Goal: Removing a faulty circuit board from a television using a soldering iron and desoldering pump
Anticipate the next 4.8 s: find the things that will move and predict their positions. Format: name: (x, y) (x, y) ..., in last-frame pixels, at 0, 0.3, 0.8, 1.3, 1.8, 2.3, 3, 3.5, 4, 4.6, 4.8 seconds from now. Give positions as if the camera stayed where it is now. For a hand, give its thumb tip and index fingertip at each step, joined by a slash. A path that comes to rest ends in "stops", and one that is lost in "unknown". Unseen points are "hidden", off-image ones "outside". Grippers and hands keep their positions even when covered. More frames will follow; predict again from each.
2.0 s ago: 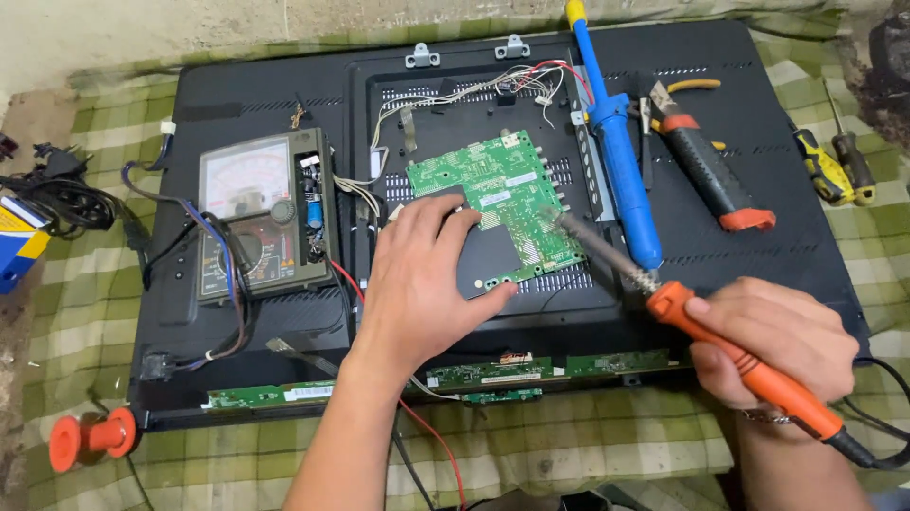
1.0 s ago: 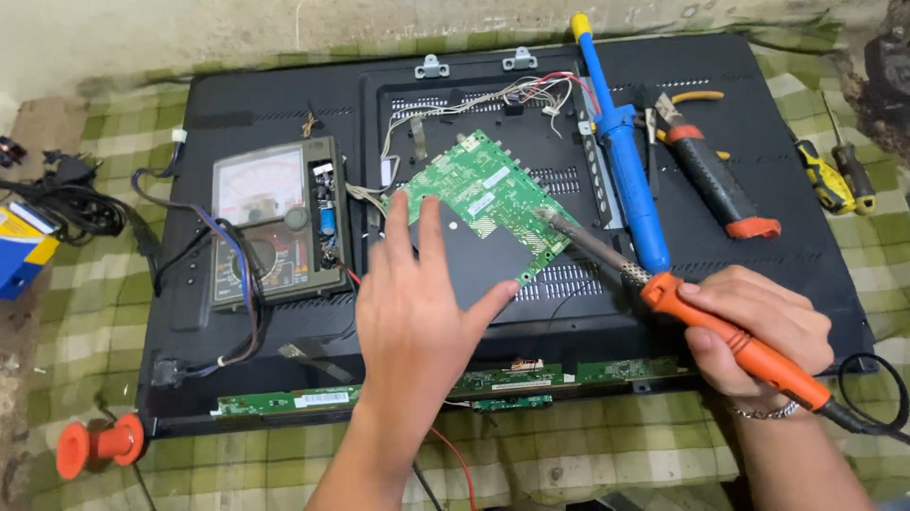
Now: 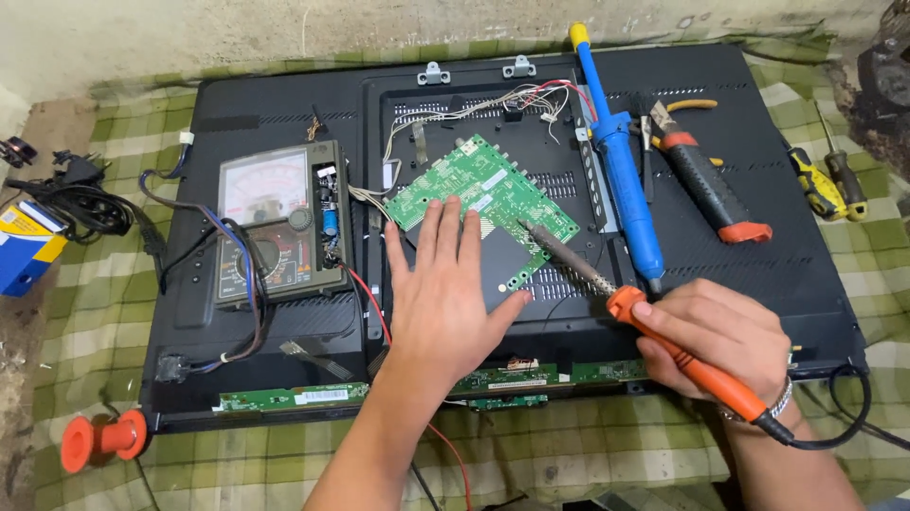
orange soldering iron: (641, 314) (648, 303) (648, 301) (656, 284) (652, 303) (696, 279) (641, 308) (638, 304) (650, 298) (643, 301) (665, 285)
right hand: (637, 330)/(642, 309) (650, 325)/(656, 300) (654, 324)/(658, 296) (662, 305)/(668, 283) (653, 326)/(655, 303) (685, 307)/(693, 281) (642, 325)/(643, 306) (640, 324)/(643, 304) (658, 321)/(659, 294) (646, 323)/(651, 299) (674, 312)/(680, 285)

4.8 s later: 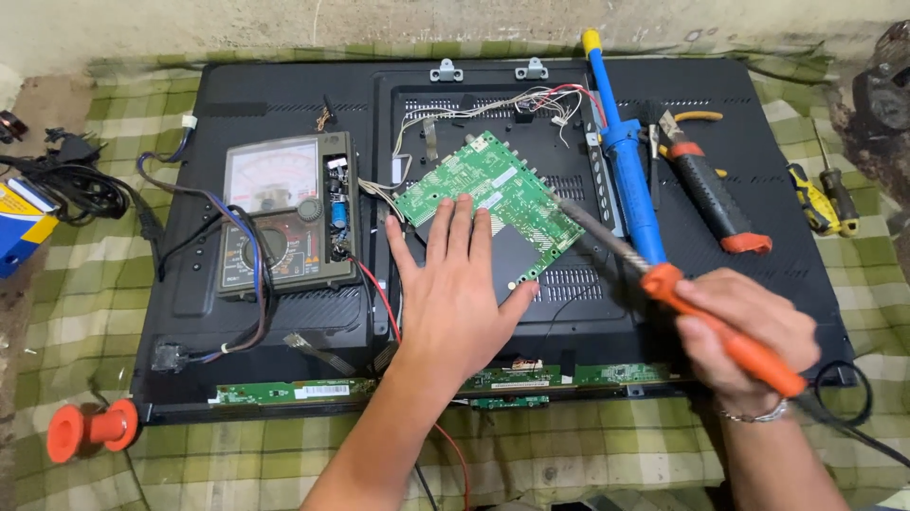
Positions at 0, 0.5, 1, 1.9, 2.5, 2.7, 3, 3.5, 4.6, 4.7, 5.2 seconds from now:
green circuit board: (489, 214) (489, 215) (488, 213) (537, 238) (562, 239) (577, 224) (532, 238) (530, 282) (492, 247) (499, 246) (520, 251)
orange soldering iron: (675, 291) (657, 305) (672, 301) (749, 261) (737, 174) (746, 133) (742, 155) (646, 346) (628, 286) (630, 285) (650, 297)
left hand: (532, 285)/(478, 213) (534, 284)/(478, 213) (537, 291)/(478, 212) (508, 252)/(512, 246) (521, 206)/(514, 200) (520, 170)/(515, 146) (571, 283)/(562, 270) (543, 310)/(529, 313) (491, 307)/(502, 323) (489, 311)/(508, 326) (485, 307)/(490, 295)
right hand: (683, 318)/(690, 292) (664, 328)/(669, 302) (680, 325)/(686, 299) (667, 311)/(738, 267) (684, 220)/(712, 171) (685, 193)/(715, 131) (675, 225)/(707, 162) (604, 378)/(617, 363) (599, 303)/(607, 292) (601, 308)/(611, 295) (613, 318)/(630, 305)

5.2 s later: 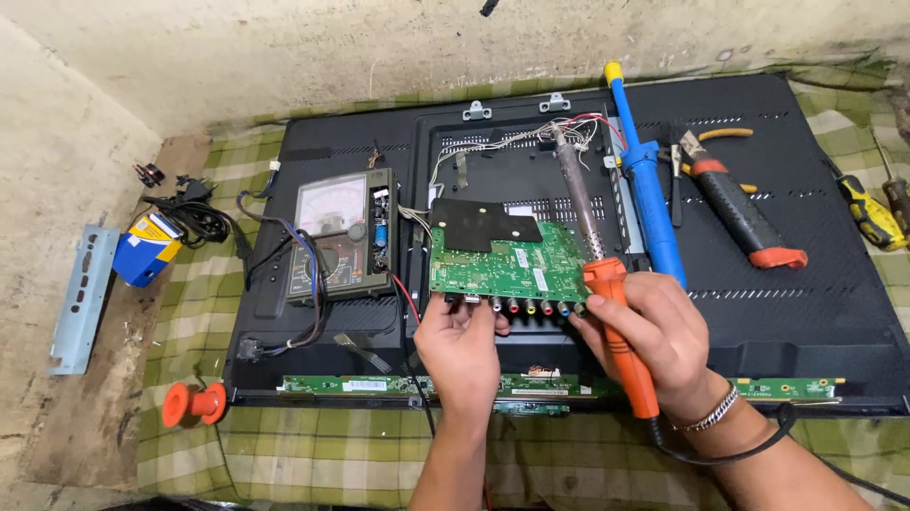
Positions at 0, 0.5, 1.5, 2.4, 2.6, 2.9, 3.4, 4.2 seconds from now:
green circuit board: (505, 254) (501, 255) (505, 257) (504, 203) (500, 197) (492, 199) (490, 201) (490, 193)
orange soldering iron: (609, 290) (607, 294) (615, 284) (635, 262) (638, 278) (639, 297) (628, 313) (622, 305)
left hand: (482, 302)/(486, 291) (481, 301)/(481, 288) (490, 293)/(484, 292) (492, 246)/(484, 225) (484, 246)/(482, 219) (483, 250)/(479, 215) (484, 253)/(481, 219) (477, 242)/(471, 221)
right hand: (583, 309)/(585, 295) (580, 314)/(581, 303) (586, 308)/(589, 291) (631, 312)/(630, 267) (654, 318)/(647, 272) (660, 326)/(649, 286) (647, 347)/(638, 305) (654, 344)/(647, 306)

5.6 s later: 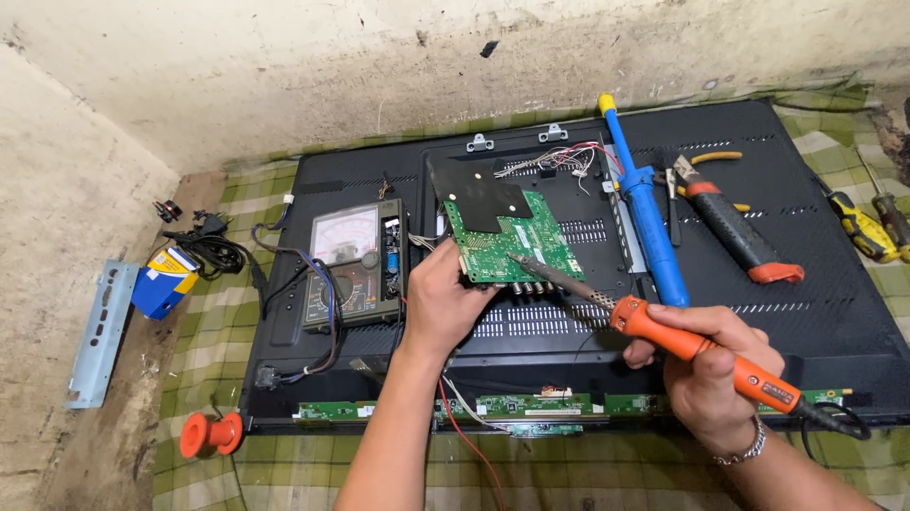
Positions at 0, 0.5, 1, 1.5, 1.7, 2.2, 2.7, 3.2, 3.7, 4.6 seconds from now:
green circuit board: (502, 227) (507, 225) (507, 223) (503, 223) (504, 223) (494, 223) (481, 228) (489, 228) (509, 227) (522, 238)
orange soldering iron: (646, 324) (647, 320) (650, 318) (650, 316) (651, 316) (655, 315) (561, 257) (562, 263) (562, 263) (625, 275)
left hand: (500, 276)/(496, 250) (493, 274)/(492, 248) (498, 276)/(494, 248) (496, 269)/(492, 248) (500, 272)/(496, 249) (501, 272)/(492, 248) (491, 259)/(474, 275) (493, 261)/(480, 264) (492, 262)/(488, 257) (485, 276)/(489, 262)
right hand: (716, 356)/(659, 314) (720, 346)/(660, 314) (723, 345)/(664, 314) (725, 341)/(665, 311) (726, 339)/(666, 311) (739, 343)/(678, 307) (540, 283)/(536, 256) (543, 277)/(535, 262) (543, 277)/(538, 263) (626, 297)/(625, 263)

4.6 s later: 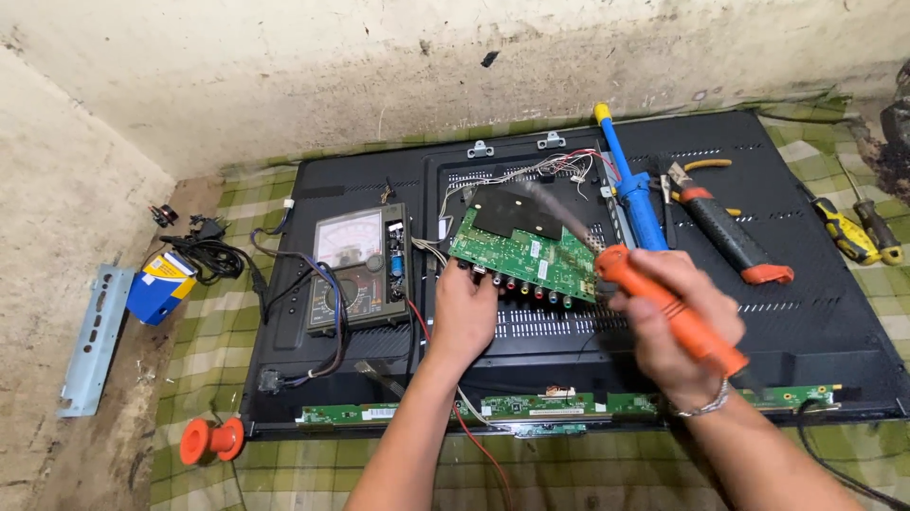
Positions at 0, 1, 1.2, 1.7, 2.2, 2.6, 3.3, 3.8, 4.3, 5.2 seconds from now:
orange soldering iron: (627, 274) (659, 266) (662, 265) (665, 264) (667, 262) (667, 264) (663, 265) (663, 265) (671, 266) (687, 272)
left hand: (487, 279)/(491, 264) (487, 280)/(492, 260) (487, 282)/(493, 261) (489, 281)/(498, 256) (501, 277)/(501, 263) (493, 283)/(494, 269) (493, 285)/(497, 277) (495, 285)/(500, 274) (504, 281)/(503, 277) (512, 290)/(507, 278)
right hand: (629, 295)/(627, 263) (730, 240)/(671, 256) (737, 236)/(677, 252) (741, 233)/(681, 253) (749, 234)/(684, 250) (744, 237)/(679, 250) (737, 240)/(676, 255) (740, 238)/(677, 255) (751, 238)/(682, 258) (784, 241)/(705, 263)

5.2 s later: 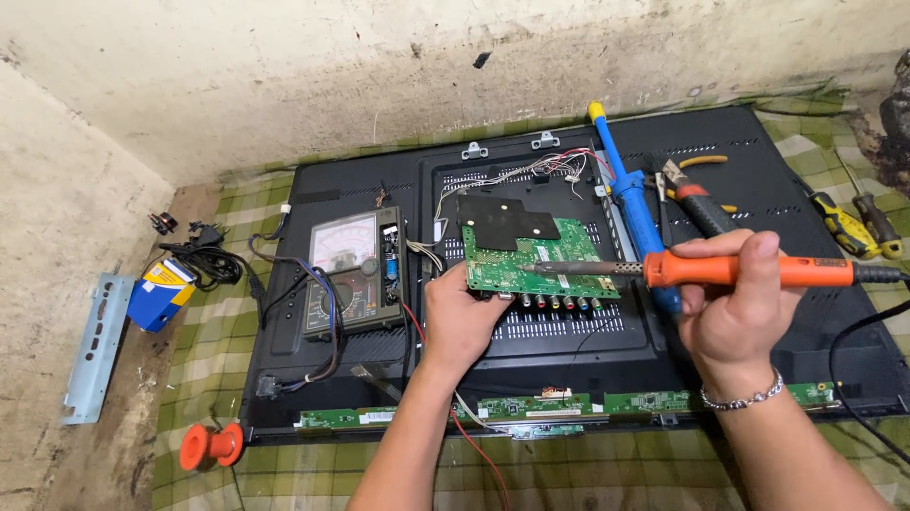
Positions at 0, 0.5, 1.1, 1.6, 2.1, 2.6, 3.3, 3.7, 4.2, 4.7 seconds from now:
green circuit board: (529, 250) (522, 243) (485, 236) stops
orange soldering iron: (681, 270) (685, 267) (651, 275) (655, 278) (656, 278) (650, 283) (648, 287) (644, 287) (645, 287) (637, 293)
left hand: (509, 290)/(504, 278) (513, 288)/(505, 275) (503, 279)/(491, 256) stops
right hand: (776, 237)/(699, 261) (787, 244)/(707, 260) (727, 260)/(661, 265) (740, 259)/(668, 269) (739, 258)/(671, 271) (733, 269)/(663, 276) (723, 283)/(667, 280) (719, 283)/(658, 279) (724, 283)/(661, 280) (701, 305)/(648, 290)

